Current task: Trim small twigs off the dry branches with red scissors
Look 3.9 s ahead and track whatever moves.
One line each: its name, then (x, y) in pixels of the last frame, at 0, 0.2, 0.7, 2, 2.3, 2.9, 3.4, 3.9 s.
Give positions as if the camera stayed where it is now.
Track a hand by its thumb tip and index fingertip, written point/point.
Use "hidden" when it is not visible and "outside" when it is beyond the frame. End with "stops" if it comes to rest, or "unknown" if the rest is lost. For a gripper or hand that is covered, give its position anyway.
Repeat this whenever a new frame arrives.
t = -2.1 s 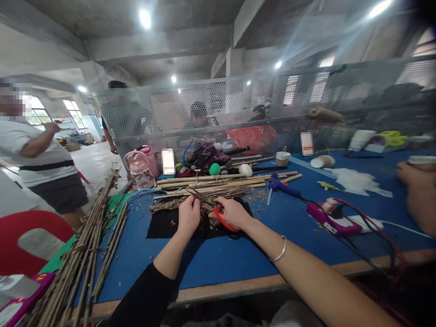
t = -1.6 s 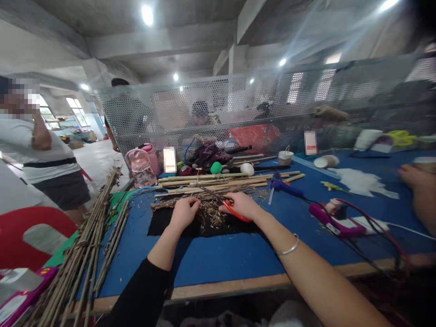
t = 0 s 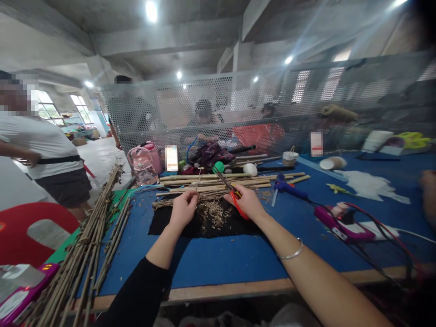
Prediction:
red-handled scissors: (232, 193) (230, 197) (231, 193) (230, 195) (232, 194) (220, 206) stops
thin dry branch: (196, 190) (200, 191) (212, 203) (211, 199) (198, 192) (204, 197) stops
left hand: (196, 196)/(199, 194) (201, 196)/(203, 198) (210, 208)/(212, 207) (211, 198)/(211, 202) (198, 190)/(198, 194) (208, 197)/(209, 197) (211, 200)/(213, 202) (209, 197)/(212, 200)
right hand: (226, 196)/(232, 197) (223, 200)/(229, 200) (221, 196)/(224, 198) (217, 203)/(221, 200) (230, 198)/(231, 196) (215, 214)/(220, 204) stops

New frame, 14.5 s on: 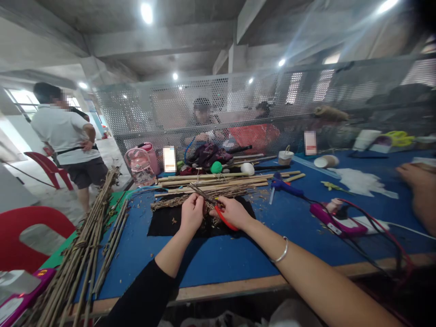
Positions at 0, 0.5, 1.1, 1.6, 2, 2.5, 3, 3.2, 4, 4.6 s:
red-handled scissors: (217, 207) (219, 208) (219, 208) (241, 190) (241, 190) (235, 192) (237, 192) (231, 193) (220, 203) (221, 205)
thin dry branch: (198, 193) (199, 193) (199, 192) (223, 197) hidden hidden hidden hidden hidden hidden
thin dry branch: hidden hidden hidden hidden hidden (228, 195) (223, 190) (201, 186) (205, 194) (204, 192)
left hand: (202, 197)/(204, 204) (204, 197)/(206, 204) (201, 197)/(203, 205) (219, 205)/(220, 204) (230, 200)/(231, 203) (228, 202)/(228, 201) (220, 192)/(223, 193) (203, 189)/(205, 187) (212, 196)/(213, 195) (209, 194)/(211, 196)
right hand: (211, 212)/(218, 209) (212, 212)/(217, 207) (213, 213)/(220, 210) (232, 189)/(237, 194) (233, 189)/(237, 193) (228, 192)/(233, 196) (229, 191)/(233, 194) (223, 195)/(228, 197) (213, 207)/(221, 200) (216, 207)/(223, 203)

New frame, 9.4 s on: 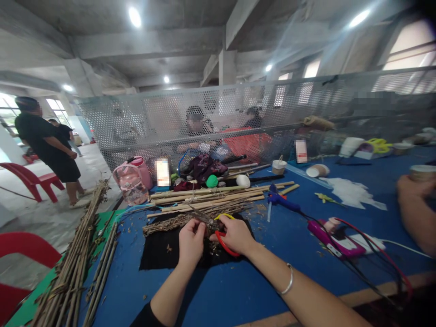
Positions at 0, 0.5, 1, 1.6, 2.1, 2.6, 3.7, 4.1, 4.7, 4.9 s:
red-handled scissors: (217, 230) (217, 232) (217, 231) (218, 232) (217, 232) (217, 232) (217, 232) (218, 231) (229, 224) (235, 216)
thin dry branch: (197, 217) (196, 217) (198, 217) (197, 218) (196, 218) (194, 215) (195, 215) (194, 215) (207, 223) (203, 216)
left hand: (205, 223)/(207, 227) (204, 222)/(207, 225) (207, 222)/(208, 222) (204, 223)/(208, 227) (201, 221)/(205, 226) (202, 221)/(206, 224) (200, 220)/(205, 224) (200, 221)/(206, 225) (201, 228)/(201, 231) (186, 221)/(186, 219)
right hand: (212, 235)/(220, 228) (213, 239)/(218, 228) (212, 239)/(214, 225) (212, 239)/(218, 228) (212, 240)/(217, 229) (212, 239)/(216, 230) (212, 239)/(216, 231) (211, 240)/(218, 231) (222, 230)/(227, 227) (227, 217)/(232, 220)

